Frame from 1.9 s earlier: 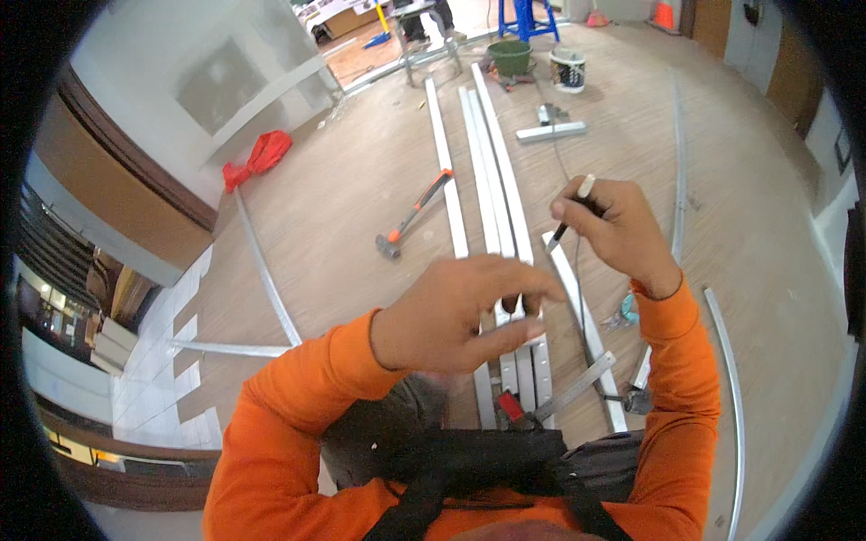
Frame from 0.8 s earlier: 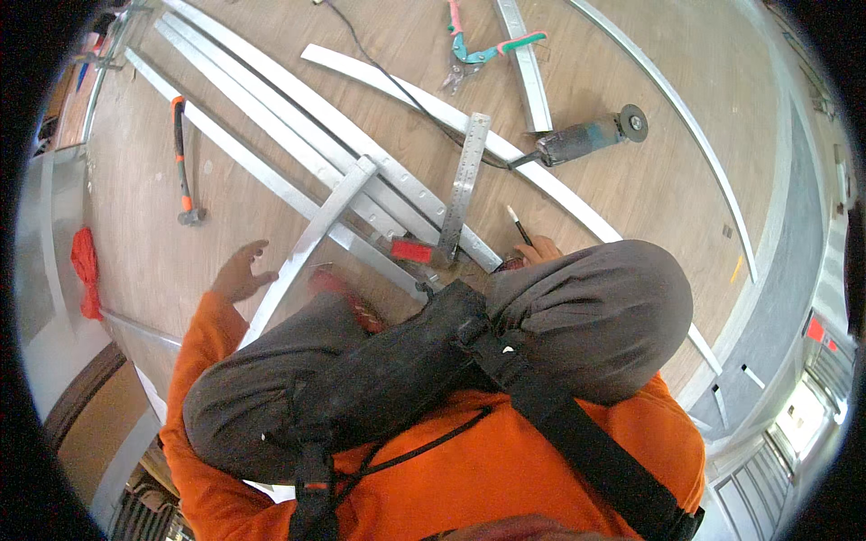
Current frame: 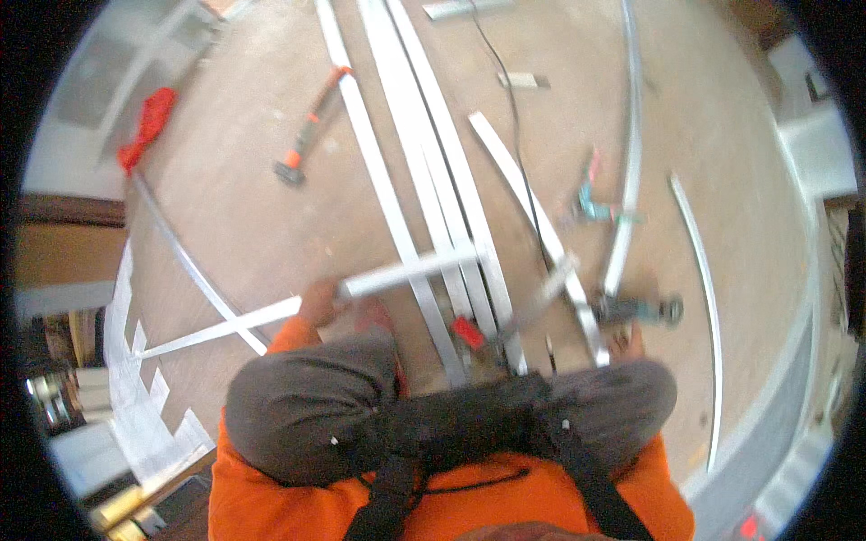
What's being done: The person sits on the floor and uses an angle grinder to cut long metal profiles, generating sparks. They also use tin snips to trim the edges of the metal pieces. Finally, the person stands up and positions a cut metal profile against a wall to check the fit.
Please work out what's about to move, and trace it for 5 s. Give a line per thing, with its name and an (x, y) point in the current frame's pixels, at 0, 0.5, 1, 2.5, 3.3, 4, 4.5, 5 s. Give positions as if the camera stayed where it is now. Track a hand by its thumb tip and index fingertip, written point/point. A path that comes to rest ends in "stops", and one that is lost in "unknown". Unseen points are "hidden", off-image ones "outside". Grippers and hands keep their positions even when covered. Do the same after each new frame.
long silver metal profile: (295, 306) (222, 369) (230, 349) (203, 338) (223, 319) (239, 264) (273, 172) (267, 186)
left hand: (347, 307)/(342, 280) (320, 304)/(299, 286) (305, 283)/(311, 286) (307, 297)/(318, 293) (291, 282)/(297, 281) (440, 265)/(458, 265) (332, 162)/(347, 175) (434, 214)/(440, 232)
right hand: (638, 324)/(631, 324) (604, 276)/(610, 266) (433, 278)/(412, 247) (409, 241)/(397, 184) (441, 275)/(432, 254) (618, 304)/(621, 281) (504, 255)/(512, 229) (462, 259)/(461, 234)

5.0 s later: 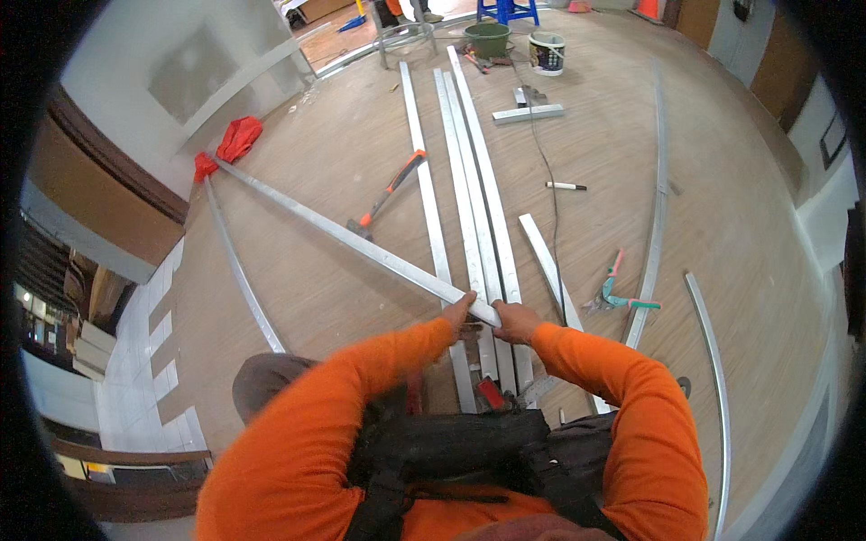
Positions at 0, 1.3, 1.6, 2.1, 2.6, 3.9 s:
long silver metal profile: (345, 237) (423, 286) (417, 272) (349, 258) stops
corded angle grinder: (683, 387) (645, 386) (685, 386) (722, 224) (603, 239) (603, 239)
left hand: (475, 292)/(476, 311) (556, 372)/(536, 371) (600, 368)/(591, 361) (690, 305)/(669, 249) (606, 292)/(597, 283) (606, 277)/(599, 283)
right hand: (493, 333)/(495, 312) (663, 377)/(654, 377) (706, 388)/(699, 374) (713, 221)/(696, 217) (594, 238)/(593, 236) (628, 236)/(595, 237)

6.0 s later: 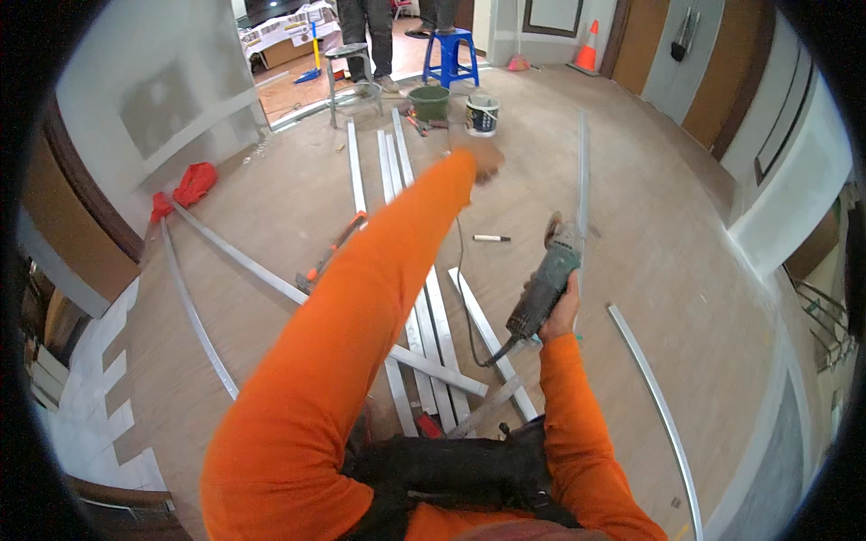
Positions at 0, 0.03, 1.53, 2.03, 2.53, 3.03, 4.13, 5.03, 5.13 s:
long silver metal profile: (294, 293) (294, 293) (294, 293) (294, 293) (294, 293) (317, 307) (344, 295) stops
corded angle grinder: (548, 280) (550, 283) (542, 279) (552, 287) (545, 297) (541, 291) (535, 353) stops
left hand: (514, 176)/(507, 180) (513, 180)/(505, 186) (545, 314)/(539, 331) (557, 323)/(550, 340) (539, 341)/(524, 333) (421, 342)/(397, 355) (370, 286)/(365, 292) (367, 292)/(363, 301) (366, 293)/(362, 302)
right hand: (582, 274)/(550, 272) (580, 274)/(549, 272) (566, 278)/(536, 281) (577, 279)/(548, 286) (539, 305)/(539, 306) (534, 308)/(546, 292) (536, 377)/(538, 344) stops

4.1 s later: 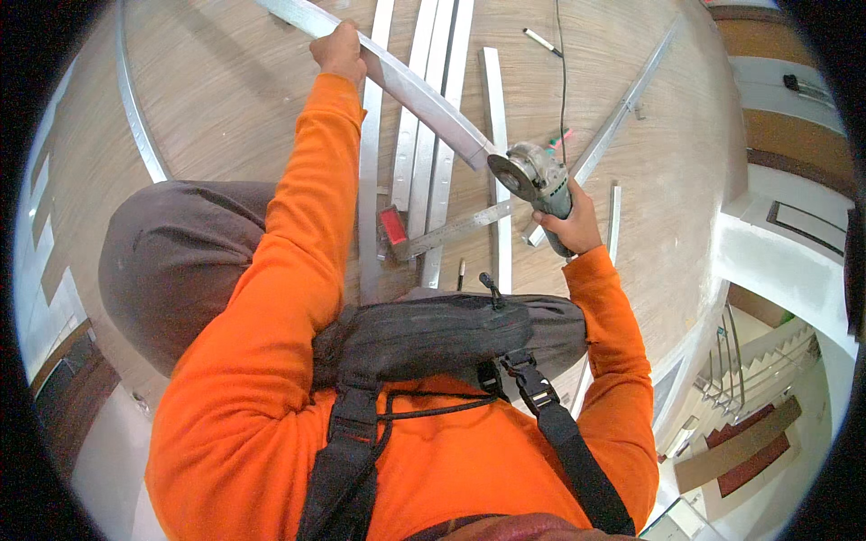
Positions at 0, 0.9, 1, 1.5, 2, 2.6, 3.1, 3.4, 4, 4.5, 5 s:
long silver metal profile: (318, 23) (310, 31) (308, 31) (311, 34) stops
corded angle grinder: (544, 187) (540, 193) (540, 192) (539, 191) (537, 191) (533, 186) (529, 182) (526, 182) (534, 192) stops
left hand: (353, 22)/(339, 29) (345, 29)/(333, 41) (342, 31)/(330, 41) (344, 31)/(329, 45) (348, 34)/(322, 49) (347, 40)/(323, 52) (347, 41)/(322, 56) (346, 40)/(321, 58) (290, 52)/(322, 45) stops

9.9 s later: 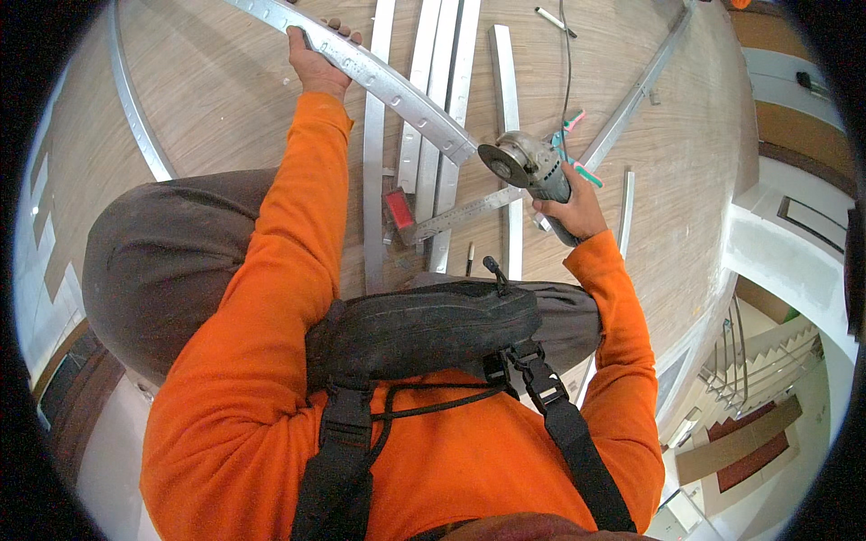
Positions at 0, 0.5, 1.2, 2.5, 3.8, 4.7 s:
long silver metal profile: (303, 24) (305, 28) (306, 28) (301, 24) (288, 43) (297, 34)
corded angle grinder: (540, 174) (539, 171) (536, 165) (543, 170) (596, 203) (569, 263)
left hand: (287, 34)/(323, 23) (290, 32)/(324, 23) (293, 34)/(327, 26) (279, 38)/(311, 24) (332, 57)/(322, 66) (347, 51)/(327, 64)
right hand: (537, 205)/(549, 166) (535, 201)/(551, 161) (534, 197)/(547, 158) (538, 202)/(550, 160) (616, 197)/(598, 191) (582, 253)/(570, 252)

